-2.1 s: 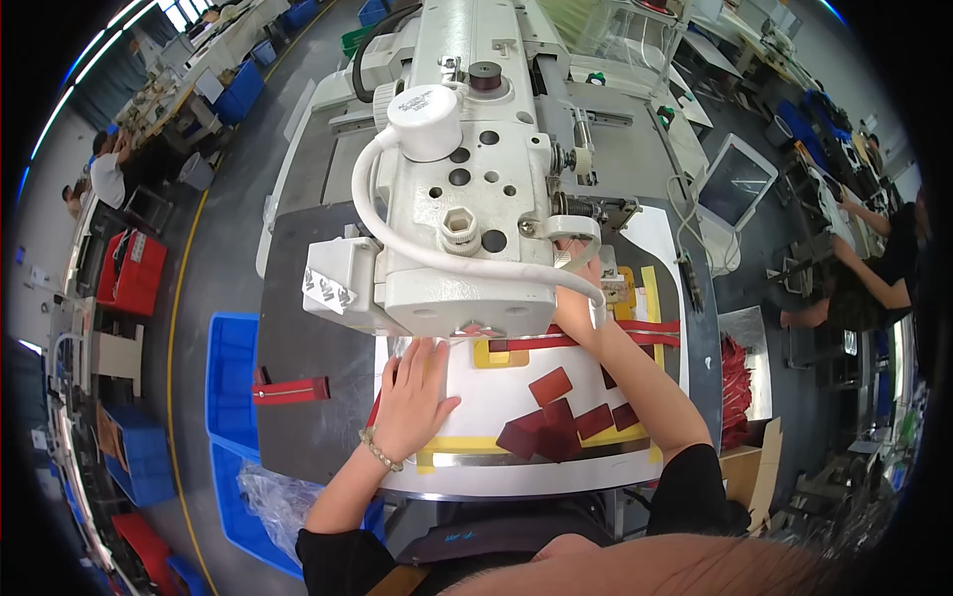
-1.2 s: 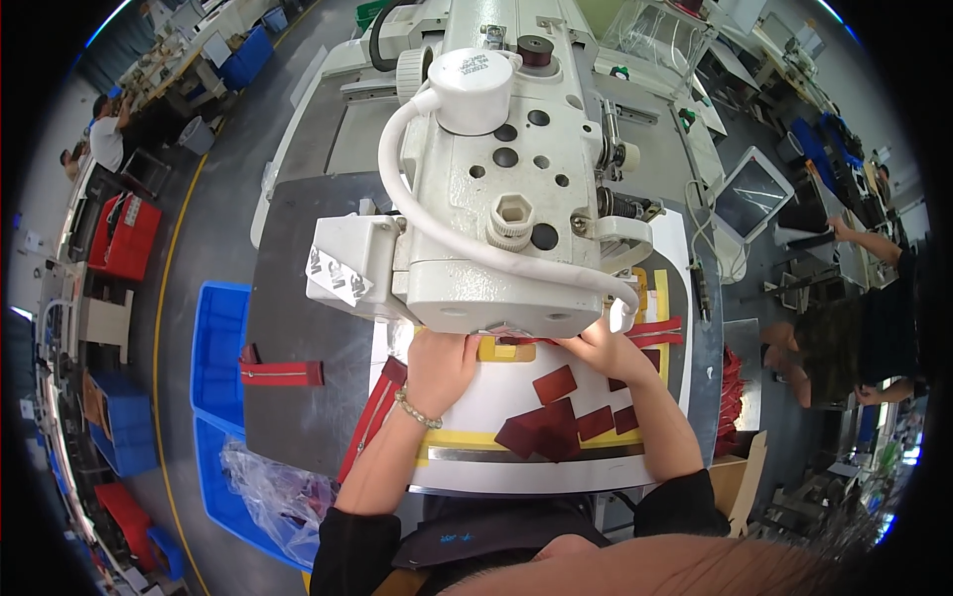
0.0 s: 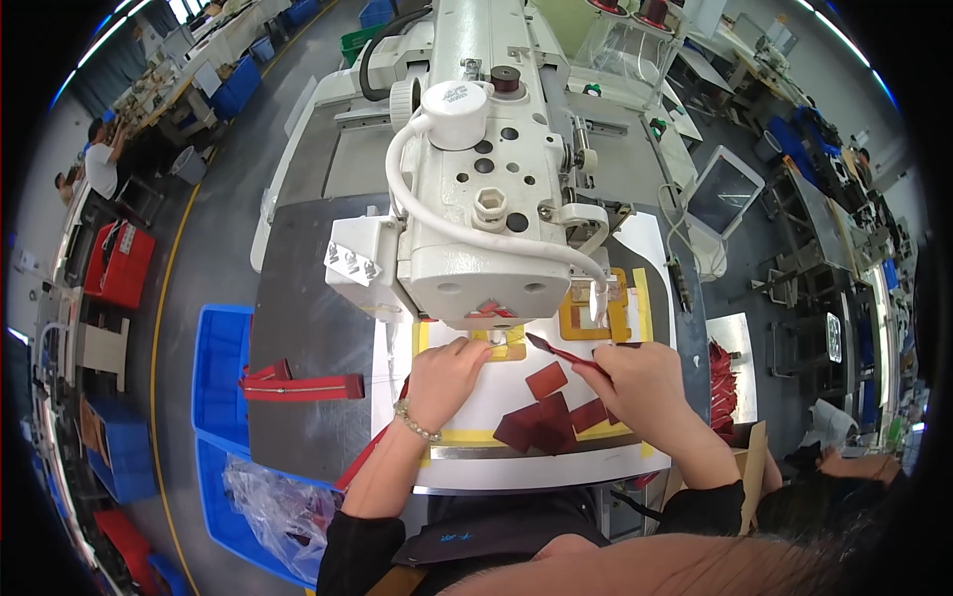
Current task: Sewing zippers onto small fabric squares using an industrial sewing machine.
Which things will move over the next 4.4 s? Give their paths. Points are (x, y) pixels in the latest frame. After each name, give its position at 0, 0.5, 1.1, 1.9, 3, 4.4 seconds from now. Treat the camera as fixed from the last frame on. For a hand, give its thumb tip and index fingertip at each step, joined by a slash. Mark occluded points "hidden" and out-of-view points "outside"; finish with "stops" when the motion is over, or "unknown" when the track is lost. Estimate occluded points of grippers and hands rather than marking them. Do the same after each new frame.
red zipper with fabric end tab: (593, 367) (465, 473) (461, 449) (467, 440) (321, 362) (321, 362)
small dark red fabric square: (546, 380) (546, 380) (546, 380) (546, 380) (546, 380) (578, 424)
left hand: (487, 354)/(482, 351) (462, 368)/(466, 370) (461, 385)/(466, 367) (468, 442)/(421, 376) (231, 372)/(199, 351) (573, 423)/(568, 415)
right hand: (580, 367)/(606, 374) (468, 518)/(445, 508) (481, 416)/(466, 406) (486, 398)/(484, 402) (613, 426)/(600, 411) (573, 423)/(571, 413)

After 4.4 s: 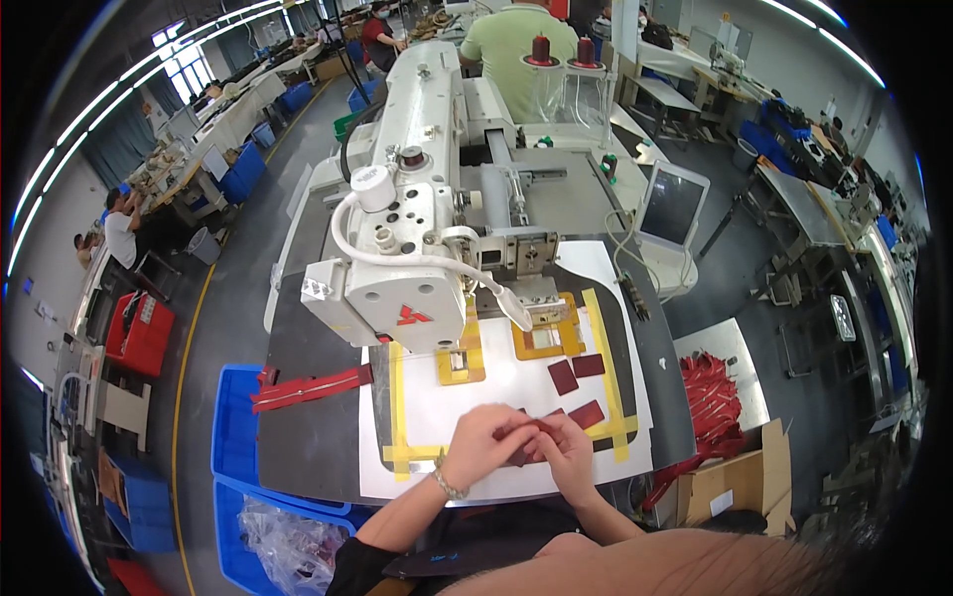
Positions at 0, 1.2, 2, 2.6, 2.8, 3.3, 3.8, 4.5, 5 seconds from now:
small dark red fabric square: (533, 428) (487, 426) (490, 420) (488, 419) (488, 420) (488, 420) (488, 418) (482, 420) (474, 419)
left hand: (532, 429)/(528, 424) (485, 436)/(480, 434) (487, 427)/(481, 431) (485, 421)/(477, 422) (485, 424)/(479, 431) (486, 423)/(482, 435) (489, 422)/(485, 434) (485, 428)/(479, 433) (474, 421)/(475, 429)
right hand: (538, 434)/(535, 425) (498, 442)/(498, 426) (498, 431)/(499, 422) (499, 430)/(500, 424) (500, 429)/(502, 425) (499, 428)/(500, 426) (501, 427)/(503, 424) (495, 430)/(502, 432) (485, 425)/(493, 430)

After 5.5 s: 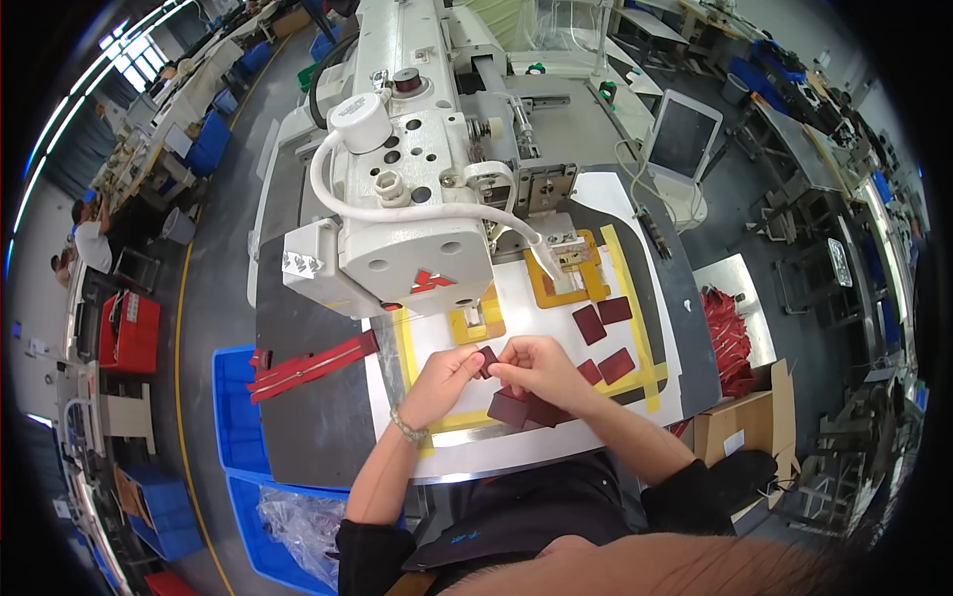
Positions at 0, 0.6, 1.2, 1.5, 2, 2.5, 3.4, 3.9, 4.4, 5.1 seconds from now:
small dark red fabric square: (487, 361) (474, 319) (478, 320) (476, 319) (472, 322) (475, 314) stops
bunch of red zippers: hidden hidden hidden hidden hidden hidden (704, 342) (703, 334) (727, 359) (754, 376)
left hand: (480, 354)/(477, 373) (468, 347)/(459, 324) (470, 346)/(469, 324) (465, 350)/(468, 328) (457, 353)/(459, 331) (429, 356)/(444, 347) (523, 360)/(538, 358) (519, 362)/(535, 361) (521, 362)/(534, 359) (638, 435)/(652, 286)
right hand: (495, 366)/(502, 371) (474, 311)/(485, 322) (477, 318)/(492, 322) (509, 323)/(501, 313) (511, 334)/(490, 326) (561, 331)/(544, 304) (709, 338)/(719, 347) (707, 322)/(728, 341) (743, 355)/(742, 348) (793, 342)/(788, 328)

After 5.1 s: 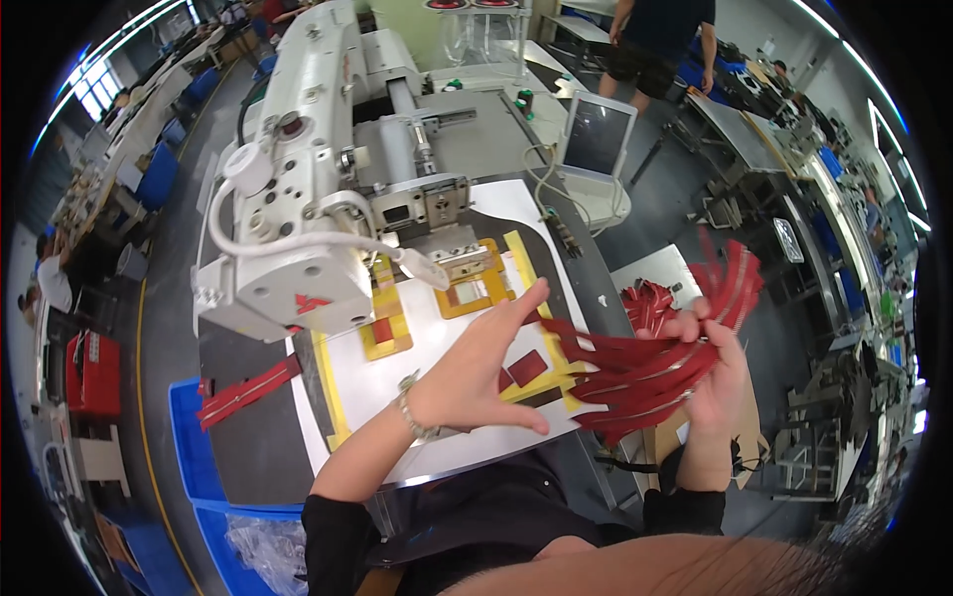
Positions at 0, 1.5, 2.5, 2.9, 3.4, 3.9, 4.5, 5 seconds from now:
bunch of red zippers: (667, 365) (436, 395) (420, 387) stops
single red zipper: hidden (436, 377) (465, 303) (459, 310) (463, 313) (456, 314) (465, 308) (526, 273)
left hand: (539, 435)/(537, 286) (420, 413)/(420, 390) (413, 357)/(415, 333) (456, 388)/(434, 337) (466, 393)/(446, 336) (462, 396)/(446, 341) (421, 391)/(416, 357) (429, 401)/(415, 362)
right hand: (711, 325)/(703, 311) (523, 359)/(498, 342) (521, 291)/(521, 283) (525, 292)/(524, 284) (537, 298)/(532, 291) (497, 293)/(492, 281) (450, 335)/(428, 327) (465, 339)/(441, 333)

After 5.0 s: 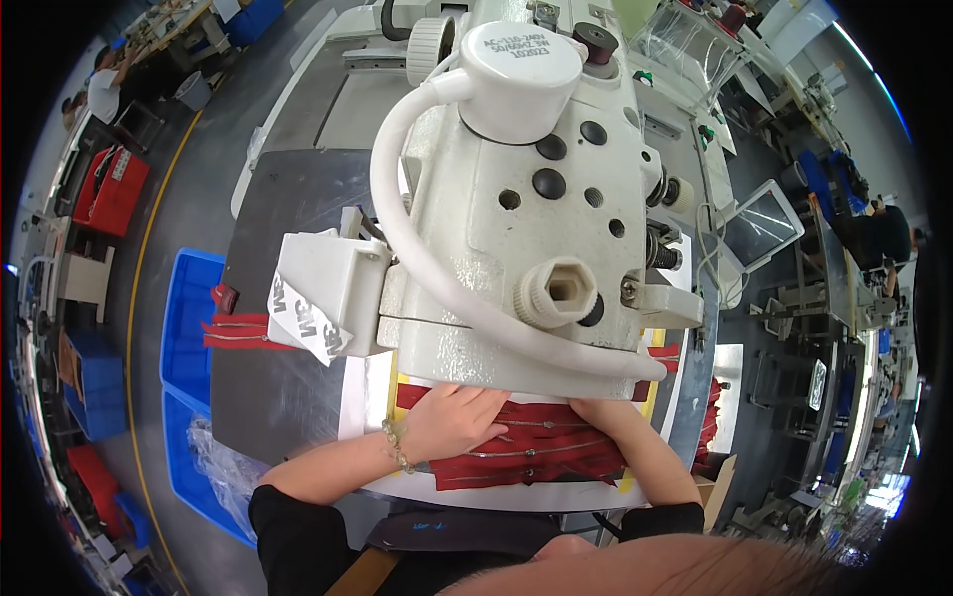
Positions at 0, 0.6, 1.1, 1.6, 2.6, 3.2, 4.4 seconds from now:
right hand: (564, 379)/(545, 364) (558, 393)/(543, 364) (525, 359)/(519, 336) (545, 374)/(531, 352) (558, 386)/(541, 366) (553, 390)/(553, 360) (551, 390)/(542, 368)

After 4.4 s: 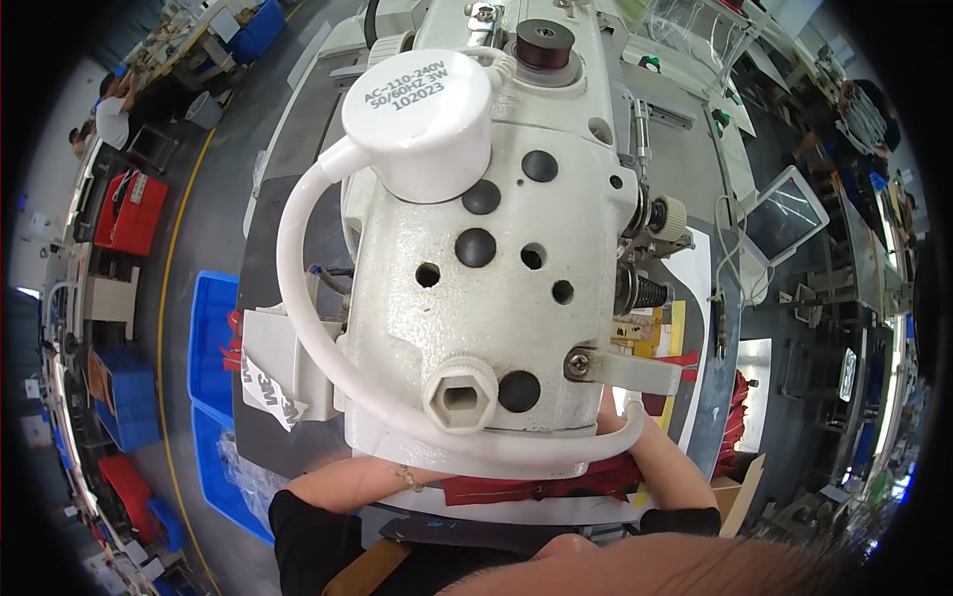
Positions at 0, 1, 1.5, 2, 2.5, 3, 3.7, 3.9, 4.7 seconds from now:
single red zipper: (677, 365) (605, 380) (601, 380) (604, 374) (597, 369) (594, 364) (593, 363) (593, 361) (585, 329)
left hand: (503, 442)/(524, 412) (486, 396)/(490, 375) (480, 392)/(498, 367) (482, 390)/(506, 371) (481, 388)/(485, 360) (473, 381)/(497, 353) (469, 381)/(487, 357) (465, 381)/(487, 354) (466, 354)/(461, 311)
right hand: (565, 400)/(554, 379) (548, 392)/(529, 381) (547, 392)/(531, 380) (528, 396)/(513, 370) (520, 389)/(512, 363) (520, 392)/(514, 362) (518, 392)/(516, 366) (518, 392)/(513, 368) (524, 373)/(519, 361)

